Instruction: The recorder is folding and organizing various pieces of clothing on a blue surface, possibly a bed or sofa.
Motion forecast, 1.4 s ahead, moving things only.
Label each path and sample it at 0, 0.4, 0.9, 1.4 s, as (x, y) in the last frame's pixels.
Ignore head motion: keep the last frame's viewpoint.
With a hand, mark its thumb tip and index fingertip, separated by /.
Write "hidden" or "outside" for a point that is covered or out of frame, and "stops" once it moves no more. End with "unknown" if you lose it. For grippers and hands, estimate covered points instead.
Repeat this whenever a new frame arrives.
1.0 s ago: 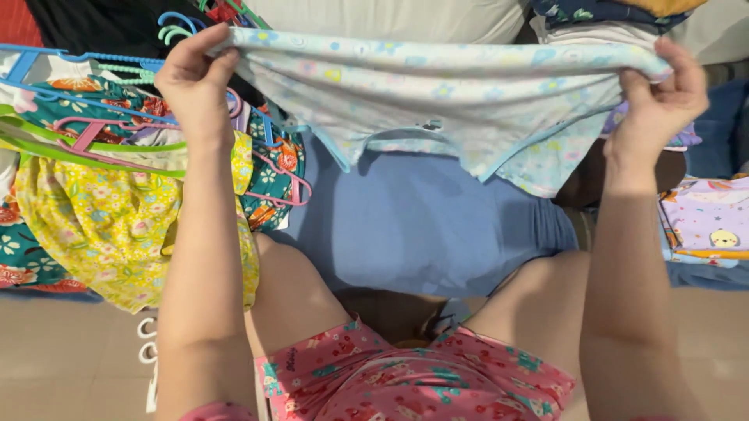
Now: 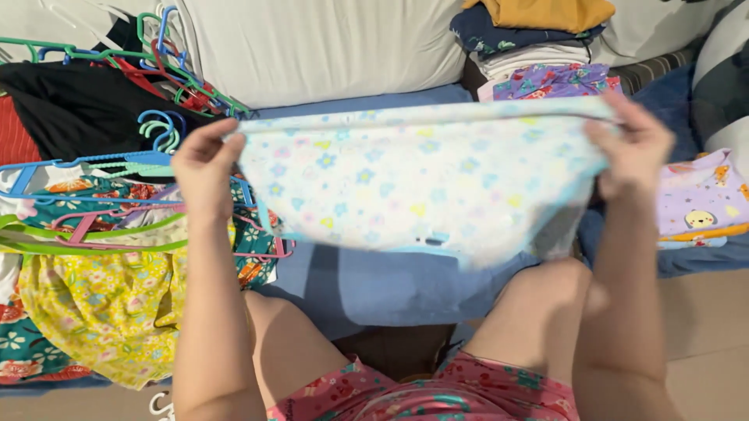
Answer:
light blue floral child's shirt: (421, 175) (401, 174) (429, 262) (437, 252)
left hand: (235, 141)/(224, 129) (384, 190)/(377, 161) (400, 238)/(391, 212) (411, 261)/(408, 243)
right hand: (591, 132)/(609, 102) (419, 210)/(432, 155) (442, 212)/(437, 195) (458, 223)/(453, 215)

